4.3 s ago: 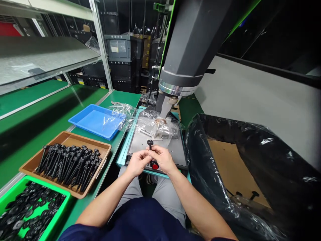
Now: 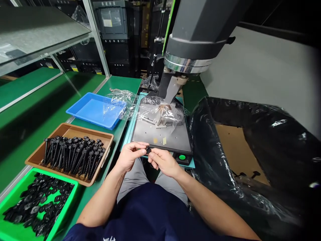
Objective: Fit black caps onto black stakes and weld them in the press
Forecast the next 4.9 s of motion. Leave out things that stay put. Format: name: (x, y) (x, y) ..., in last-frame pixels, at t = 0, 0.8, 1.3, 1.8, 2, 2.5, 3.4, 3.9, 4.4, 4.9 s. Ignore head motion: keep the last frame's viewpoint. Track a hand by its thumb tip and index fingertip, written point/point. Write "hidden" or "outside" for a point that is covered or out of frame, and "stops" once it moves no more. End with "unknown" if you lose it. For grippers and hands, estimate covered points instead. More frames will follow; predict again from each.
black stake: (150, 153) (154, 151) (161, 137) (164, 117) (164, 115) stops
round black cap: (148, 150) (153, 146) (161, 125) (170, 113) (170, 109) (169, 107) stops
left hand: (146, 152)/(144, 149) (152, 151)/(152, 146) (151, 127)/(148, 125) (152, 116)/(149, 117) (152, 115)/(150, 117) (152, 115)/(150, 116) (151, 113)/(148, 115) (146, 111)/(143, 113) (144, 112)/(141, 112) (143, 114)/(142, 115)
right hand: (149, 152)/(150, 161) (153, 148)/(150, 154) (160, 125)/(159, 124) (167, 114)/(168, 110) (167, 111)/(169, 108) (167, 108)/(166, 104) (168, 122)/(171, 114) (184, 112)/(176, 111) (180, 115)/(173, 115) (177, 118)/(170, 121)

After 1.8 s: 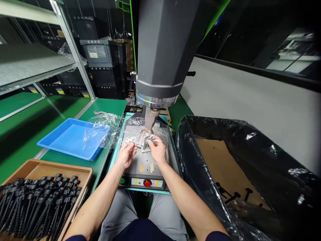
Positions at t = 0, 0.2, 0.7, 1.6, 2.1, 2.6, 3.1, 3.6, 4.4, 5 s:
round black cap: (151, 139) (152, 136) (150, 134) stops
left hand: (135, 143)/(132, 145) (135, 143)/(133, 144) (135, 142)/(133, 142) (133, 140)/(132, 141) (129, 137)/(126, 139) (127, 139)/(124, 139) (127, 140)/(125, 140) (126, 140)/(125, 141) (118, 176)/(111, 168) (120, 177)/(114, 166)
right hand: (149, 141)/(151, 135) (150, 137)/(151, 133) (149, 134)/(148, 129) (151, 148)/(154, 138) (166, 136)/(159, 135) (163, 140)/(157, 140) (160, 143)/(155, 146) (158, 146)/(154, 148) (173, 186)/(172, 188) (168, 185)/(168, 189)

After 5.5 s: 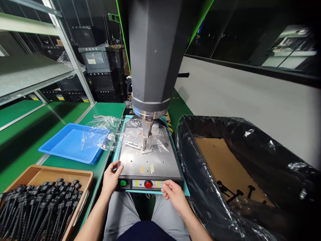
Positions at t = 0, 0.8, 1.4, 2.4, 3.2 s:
black stake: (147, 142) (147, 142) (146, 139) (140, 173) (129, 183)
round black cap: hidden hidden (147, 134) (145, 170) (126, 175)
left hand: (122, 166)/(120, 162) (133, 140)/(133, 141) (135, 135)/(133, 135) (142, 179)/(143, 174) (131, 200)/(133, 198)
right hand: (162, 183)/(161, 186) (138, 154)/(139, 151) (148, 136)/(150, 132) (142, 175)/(144, 164) (121, 187)/(128, 184)

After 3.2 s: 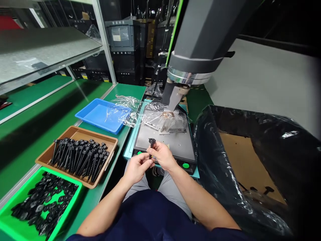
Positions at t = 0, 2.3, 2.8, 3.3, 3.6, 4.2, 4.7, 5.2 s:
black stake: hidden hidden hidden (195, 157) (155, 159) (163, 163) (167, 161) (162, 155)
round black cap: hidden hidden (113, 156) (141, 146) (154, 154) (161, 158) (166, 156) (157, 142)
left hand: (153, 161)/(153, 161) (64, 194)/(61, 193) (113, 158)/(113, 156) (140, 149)/(138, 146) (152, 156)/(149, 152) (157, 158)/(157, 156) (163, 159)/(164, 155) (152, 124)/(155, 128)

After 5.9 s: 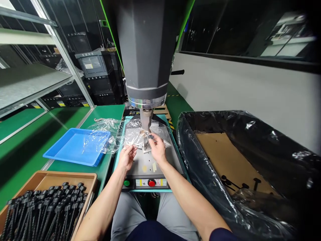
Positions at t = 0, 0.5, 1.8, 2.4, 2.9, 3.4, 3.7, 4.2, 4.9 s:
left hand: (133, 145)/(131, 146) (130, 142)/(128, 142) (121, 140)/(119, 141) (125, 148)/(125, 154) (149, 137)/(145, 133) (148, 140)/(146, 133) (147, 141)/(146, 133) (145, 147)/(142, 130) (130, 182)/(129, 186)
right hand: (150, 139)/(150, 134) (147, 134)/(147, 130) (159, 133)/(161, 134) (157, 135)/(160, 136) (154, 134)/(157, 134) (153, 137)/(157, 137) (153, 137)/(158, 137) (168, 140)/(171, 140) (177, 182)/(179, 184)

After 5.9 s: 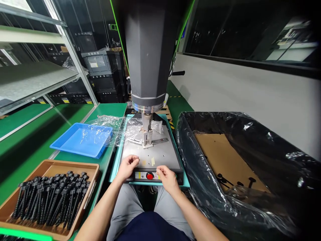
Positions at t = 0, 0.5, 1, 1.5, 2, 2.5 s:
black stake: (147, 137) (147, 137) (147, 137) (149, 146) (145, 161) (139, 165)
round black cap: hidden hidden (149, 133) (152, 140) (148, 158) (138, 158)
left hand: (139, 159)/(138, 159) (141, 136)/(141, 138) (141, 133)/(141, 135) (141, 136)/(140, 138) (149, 166)/(147, 161) (143, 175)/(144, 178)
right hand: (158, 169)/(157, 171) (145, 150)/(143, 145) (149, 132)/(151, 127) (152, 142)/(151, 139) (147, 161)/(147, 154) (137, 167)/(136, 167)

